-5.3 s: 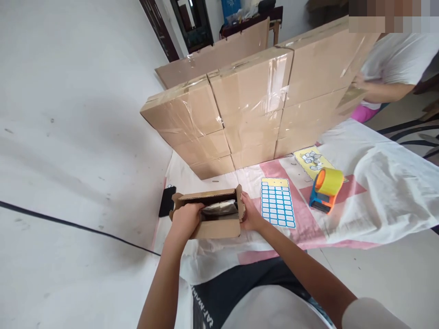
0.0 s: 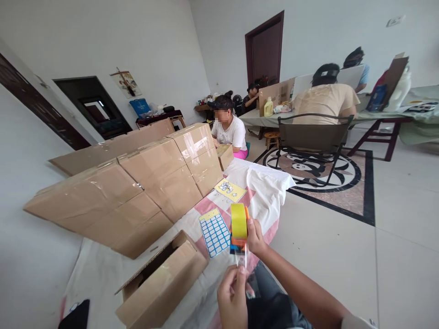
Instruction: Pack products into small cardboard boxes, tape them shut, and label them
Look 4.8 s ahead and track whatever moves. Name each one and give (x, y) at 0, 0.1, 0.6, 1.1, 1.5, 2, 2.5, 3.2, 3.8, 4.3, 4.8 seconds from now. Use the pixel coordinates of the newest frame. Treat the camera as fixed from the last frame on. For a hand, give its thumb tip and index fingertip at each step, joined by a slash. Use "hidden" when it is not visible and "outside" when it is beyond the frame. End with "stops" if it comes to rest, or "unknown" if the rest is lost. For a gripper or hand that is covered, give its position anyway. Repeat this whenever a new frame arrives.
small cardboard box: (163, 281) (163, 281) (163, 281) (163, 281) (163, 281) (163, 281) (158, 274) (147, 274) (165, 230) stops
tape dispenser with yellow roll: hidden (241, 227) (251, 265) (249, 206) (238, 204) stops
strip of clear tape: (240, 260) (242, 263) hidden hidden hidden (176, 269) (148, 263) (155, 265) (163, 253) stops

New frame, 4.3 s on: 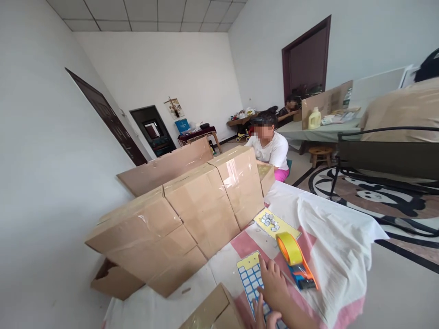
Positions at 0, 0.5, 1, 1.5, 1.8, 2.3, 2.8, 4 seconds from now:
sheet of blue-bordered labels: (255, 285) (263, 296) (282, 310) (271, 284) (270, 285) outside outside (284, 318)
right hand: (265, 286)/(260, 257) (273, 295)/(266, 261) (277, 292)/(270, 268) (273, 267)/(271, 259) (270, 271)/(269, 244) (271, 285)/(284, 298) (279, 296)/(289, 309) (277, 302)/(278, 299)

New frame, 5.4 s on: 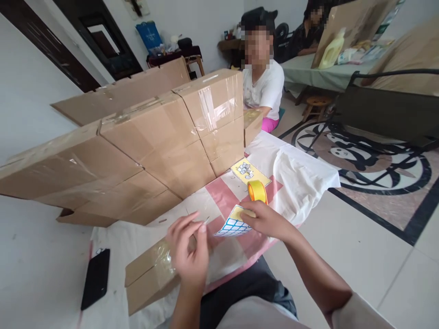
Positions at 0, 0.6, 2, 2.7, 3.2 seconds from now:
small cardboard box: (155, 274) (155, 274) (155, 274) (175, 240) (164, 280)
sheet of blue-bordered labels: (235, 222) (222, 198) stops
small label sticker: (206, 221) hidden (203, 235) (198, 236) hidden
right hand: (239, 213)/(241, 220) (203, 225)/(195, 219) (208, 236)/(202, 238) (211, 259)/(198, 236) (207, 294)/(195, 242)

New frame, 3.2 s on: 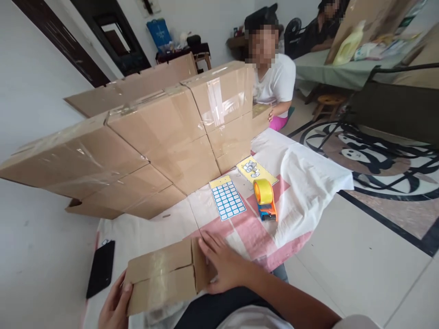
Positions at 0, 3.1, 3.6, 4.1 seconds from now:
small cardboard box: (167, 276) (267, 138) stops
small cardboard box: (89, 207) hidden (98, 279) hidden
yellow product carton: hidden hidden (128, 323) (144, 272)

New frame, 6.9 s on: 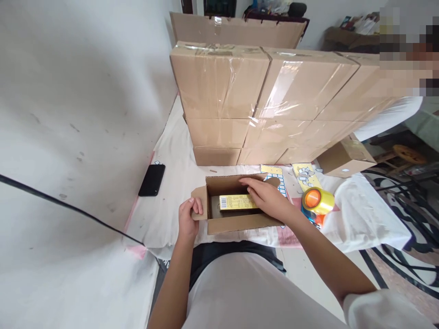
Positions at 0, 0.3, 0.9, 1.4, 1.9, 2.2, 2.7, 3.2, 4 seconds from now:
left hand: (194, 198)/(196, 214) (194, 205)/(196, 203) (218, 223)/(219, 199) (216, 220)/(219, 203) (207, 208)/(218, 197) (234, 203)/(238, 193) (229, 202)/(237, 192) (234, 203)/(240, 193) (217, 198)/(216, 186)
right hand: (250, 188)/(240, 181) (265, 183)/(255, 170) (270, 188)/(256, 174) (281, 181)/(262, 173) (277, 184)/(263, 184) (279, 184)/(262, 184) (277, 185)/(262, 187) (274, 186)/(263, 188) (269, 193)/(261, 198)

